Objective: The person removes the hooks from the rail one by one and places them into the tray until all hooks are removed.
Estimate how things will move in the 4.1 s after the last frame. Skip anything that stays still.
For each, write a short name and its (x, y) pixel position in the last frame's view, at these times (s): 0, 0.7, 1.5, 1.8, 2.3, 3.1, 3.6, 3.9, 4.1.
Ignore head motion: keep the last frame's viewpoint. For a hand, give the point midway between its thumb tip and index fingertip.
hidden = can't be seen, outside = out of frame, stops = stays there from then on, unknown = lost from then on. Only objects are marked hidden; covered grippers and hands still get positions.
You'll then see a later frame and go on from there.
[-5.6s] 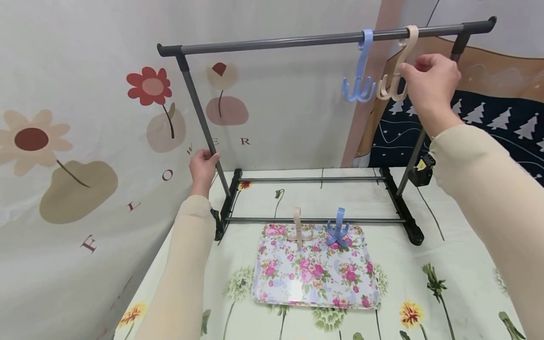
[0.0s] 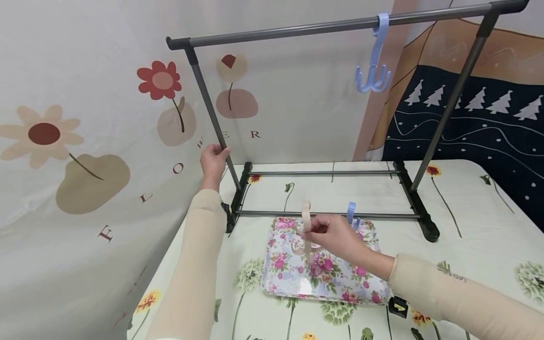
beige plastic multi-prong hook: (306, 235) (303, 251) (303, 256) stops
right hand: (296, 237) (294, 254) (295, 254) (298, 252) (312, 235) (344, 142) (363, 87) (376, 61) (380, 52)

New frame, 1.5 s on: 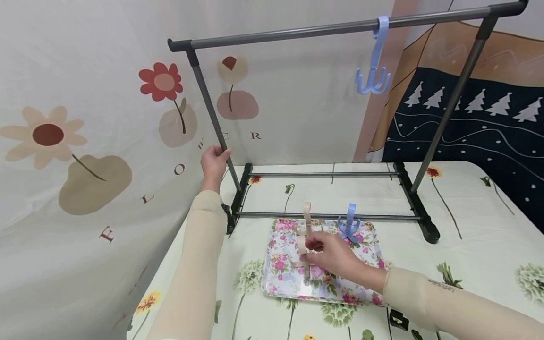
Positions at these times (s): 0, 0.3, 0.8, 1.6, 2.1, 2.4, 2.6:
right hand: (295, 254) (298, 252) (313, 236) (344, 143) (363, 89) (376, 63) (380, 54)

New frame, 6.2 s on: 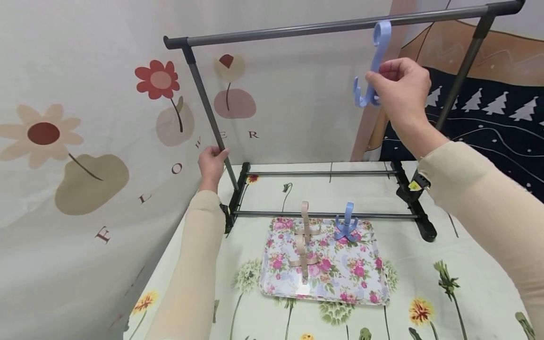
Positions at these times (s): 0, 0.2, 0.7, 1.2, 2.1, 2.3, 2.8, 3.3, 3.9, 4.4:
blue plastic multi-prong hook: (374, 67) (370, 82) (360, 121) (355, 158) (347, 214) (347, 221) (345, 236) (345, 243) (345, 250) (345, 252)
right hand: (366, 70) (361, 85) (352, 124) (348, 160) (337, 216) (336, 223) (335, 239) (337, 245) (336, 251) (336, 253)

